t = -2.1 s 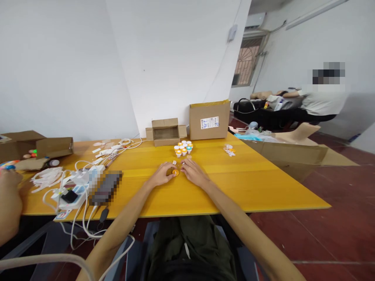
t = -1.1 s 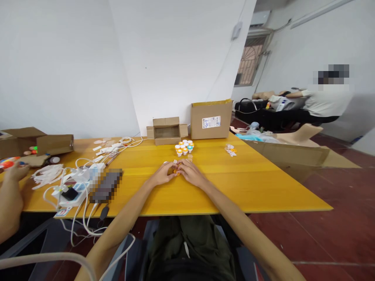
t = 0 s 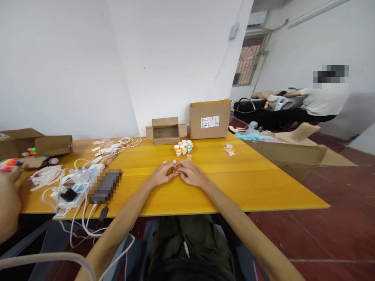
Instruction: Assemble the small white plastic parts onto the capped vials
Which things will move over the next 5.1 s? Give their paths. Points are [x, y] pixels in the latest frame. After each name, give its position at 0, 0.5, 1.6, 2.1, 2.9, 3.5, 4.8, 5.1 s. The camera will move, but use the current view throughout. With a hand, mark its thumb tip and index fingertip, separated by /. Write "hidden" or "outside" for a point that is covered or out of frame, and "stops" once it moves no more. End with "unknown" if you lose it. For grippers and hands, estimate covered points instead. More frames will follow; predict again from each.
small white plastic part: hidden [183, 163] [184, 163] [184, 163] [178, 172] [178, 172] hidden hidden
right hand: [181, 173]/[174, 175] [187, 169]/[182, 169] [184, 168]/[183, 172] [184, 169]/[182, 172] [177, 171]/[177, 174] [178, 172]/[176, 174] [182, 165]/[178, 168] [178, 166]/[174, 167]

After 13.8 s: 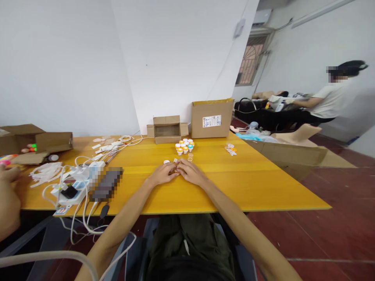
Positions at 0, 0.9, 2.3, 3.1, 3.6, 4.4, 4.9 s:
left hand: [178, 174]/[174, 175] [178, 173]/[175, 174] [179, 173]/[174, 175] [179, 173]/[174, 175] [178, 173]/[173, 175] [179, 172]/[178, 173] [171, 172]/[177, 166]
right hand: [178, 170]/[175, 173] [177, 169]/[176, 172] [178, 170]/[175, 172] [178, 170]/[174, 171] [178, 170]/[175, 171] [178, 164]/[179, 165] [185, 159]/[185, 162]

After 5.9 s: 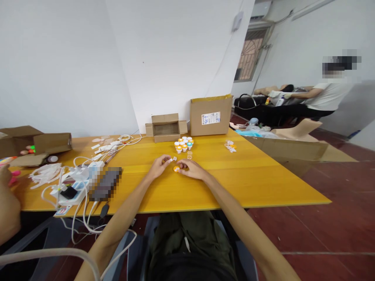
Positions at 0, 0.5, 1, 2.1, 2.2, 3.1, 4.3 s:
left hand: [171, 160]/[172, 159] [169, 168]/[174, 164] [175, 173]/[177, 169] stops

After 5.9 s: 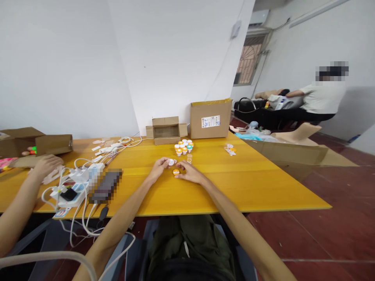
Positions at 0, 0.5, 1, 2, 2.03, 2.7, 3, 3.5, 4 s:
round white cap: [171, 162] [173, 163] [174, 164] [174, 165] [174, 165] [176, 166] stops
left hand: [171, 160]/[172, 162] [174, 162]/[173, 165] [176, 162]/[172, 169] [175, 161]/[172, 170] [175, 161]/[172, 170] [178, 165]/[174, 170] [178, 167]/[175, 169] [179, 170]/[175, 171] [179, 172]/[175, 172]
right hand: [174, 178]/[174, 169] [174, 177]/[173, 166] [174, 165]/[172, 165] [175, 165]/[173, 165] [175, 165]/[173, 165] [176, 165]/[174, 167] [176, 166]/[175, 167] [175, 169]/[175, 168] [175, 169]/[175, 168]

